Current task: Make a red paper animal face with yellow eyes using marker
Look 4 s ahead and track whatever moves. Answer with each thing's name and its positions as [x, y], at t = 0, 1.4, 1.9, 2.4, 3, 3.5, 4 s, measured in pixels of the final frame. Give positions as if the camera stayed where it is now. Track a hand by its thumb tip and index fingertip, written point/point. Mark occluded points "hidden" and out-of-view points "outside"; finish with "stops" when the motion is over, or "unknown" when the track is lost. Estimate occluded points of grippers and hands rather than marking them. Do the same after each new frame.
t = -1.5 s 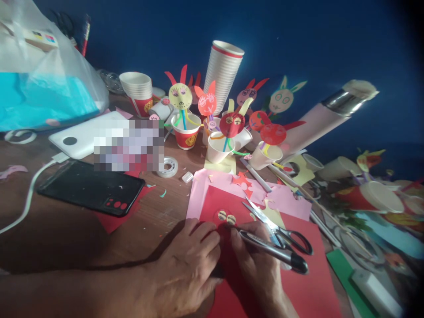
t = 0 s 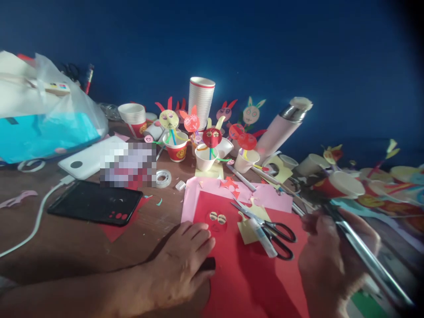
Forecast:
silver and black marker: hidden [299, 228] [272, 233] [281, 238] [261, 236] [261, 235] [248, 234]
left hand: [212, 271]/[215, 251] [205, 255]/[214, 244] [208, 256]/[216, 248] [209, 261]/[212, 253] [212, 274]/[210, 256] [215, 276]/[213, 253] [217, 278]/[213, 253]

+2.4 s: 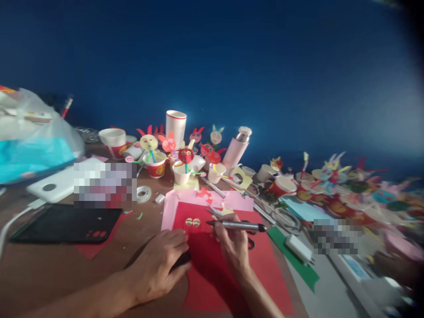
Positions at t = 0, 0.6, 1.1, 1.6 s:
silver and black marker: [238, 226] [227, 230] [226, 229] [217, 230]
left hand: [186, 260]/[189, 253] [189, 271]/[187, 258] [191, 271]/[189, 254] [193, 273]/[190, 254]
right hand: [215, 222]/[219, 226] [204, 228]/[208, 236] [203, 227]/[207, 234] [195, 230]/[198, 237]

